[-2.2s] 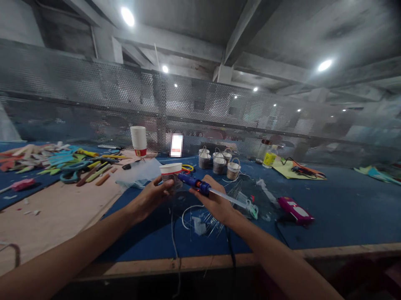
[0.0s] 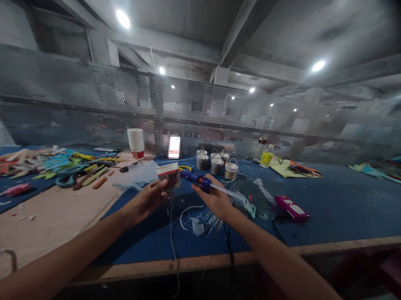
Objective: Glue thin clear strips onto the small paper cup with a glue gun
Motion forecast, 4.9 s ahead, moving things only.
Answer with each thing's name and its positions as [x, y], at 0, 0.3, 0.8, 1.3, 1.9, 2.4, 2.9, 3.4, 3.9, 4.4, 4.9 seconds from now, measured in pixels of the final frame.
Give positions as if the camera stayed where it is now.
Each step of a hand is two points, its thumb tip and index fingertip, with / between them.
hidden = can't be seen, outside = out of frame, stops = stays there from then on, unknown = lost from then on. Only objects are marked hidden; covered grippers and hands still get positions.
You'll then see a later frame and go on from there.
blue hot glue gun: [199, 181] [200, 180] [200, 179] [203, 177] [192, 183] [189, 188] stops
thin pale twine: [171, 229] [172, 229] [172, 228] [169, 228] [171, 231] [175, 229] [184, 231] stops
right hand: [193, 186]/[202, 190] [194, 186]/[200, 188] [194, 185]/[199, 185] [195, 182]/[200, 182] [199, 189]/[199, 181] [168, 188]/[174, 185] [185, 175]/[185, 180] [186, 174]/[186, 179] [187, 175]/[187, 180] stops

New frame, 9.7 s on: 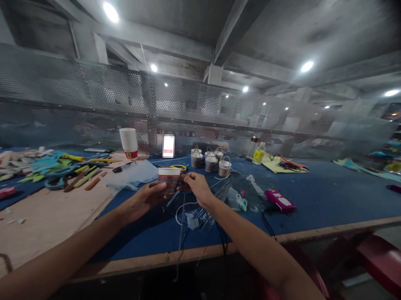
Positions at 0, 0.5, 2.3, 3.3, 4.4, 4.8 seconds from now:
small twine-wrapped paper cup: [169, 180] [164, 177] [159, 173] stops
blue hot glue gun: [183, 187] [183, 187] hidden [188, 179] stops
thin pale twine: [182, 227] [181, 228] [171, 224] stops
left hand: [169, 183]/[176, 179] [166, 179]/[172, 175] [162, 176]/[166, 170] stops
right hand: [178, 172]/[182, 179] [173, 181]/[174, 183] unknown

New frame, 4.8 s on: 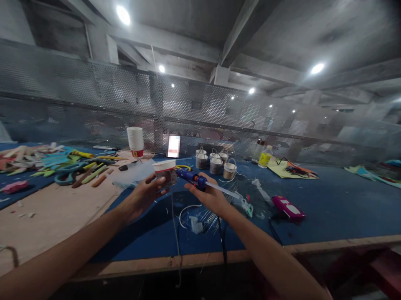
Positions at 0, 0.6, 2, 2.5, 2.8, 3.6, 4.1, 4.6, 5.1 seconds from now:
blue hot glue gun: [194, 180] [196, 179] [199, 176] [199, 176] [199, 176] [196, 179] [198, 175] [192, 183] [189, 187]
right hand: [186, 186]/[193, 186] [187, 184]/[192, 185] [188, 182]/[189, 178] [189, 181]/[188, 174] [189, 179]/[187, 177] [185, 184]/[187, 185] [199, 182]/[202, 175] [194, 190]/[197, 181] [173, 190]/[179, 187]

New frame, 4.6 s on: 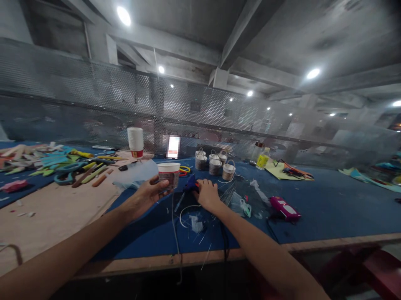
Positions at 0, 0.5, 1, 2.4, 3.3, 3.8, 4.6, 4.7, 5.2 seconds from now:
small twine-wrapped paper cup: [169, 176] [171, 176] [173, 177] [176, 181] [177, 181] [178, 182] [180, 181] [180, 182] [175, 181]
thin pale twine: [174, 228] [176, 227] [188, 228] stops
left hand: [171, 181]/[173, 173] [174, 183]/[171, 175] [175, 182]/[178, 175] [176, 183]/[183, 180] stops
right hand: [194, 190]/[197, 182] [175, 190]/[179, 187] [189, 176]/[187, 183] [189, 179]/[188, 186] [190, 178]/[189, 185] [190, 178]/[189, 184] [190, 177]/[190, 184] [189, 177]/[189, 184] [185, 181]/[184, 186]

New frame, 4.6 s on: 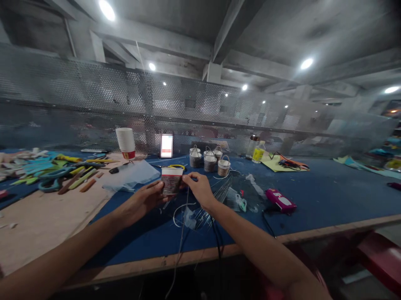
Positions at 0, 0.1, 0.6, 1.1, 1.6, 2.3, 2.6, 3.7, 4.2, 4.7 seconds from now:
right hand: [183, 176]/[182, 183] [182, 176]/[182, 183] [177, 180]/[176, 186] [177, 179]/[177, 186] [178, 179]/[178, 188] [179, 180]/[180, 186] [178, 179]/[179, 187] [177, 180]/[176, 186] [172, 187]/[172, 191] [166, 198]/[167, 199]

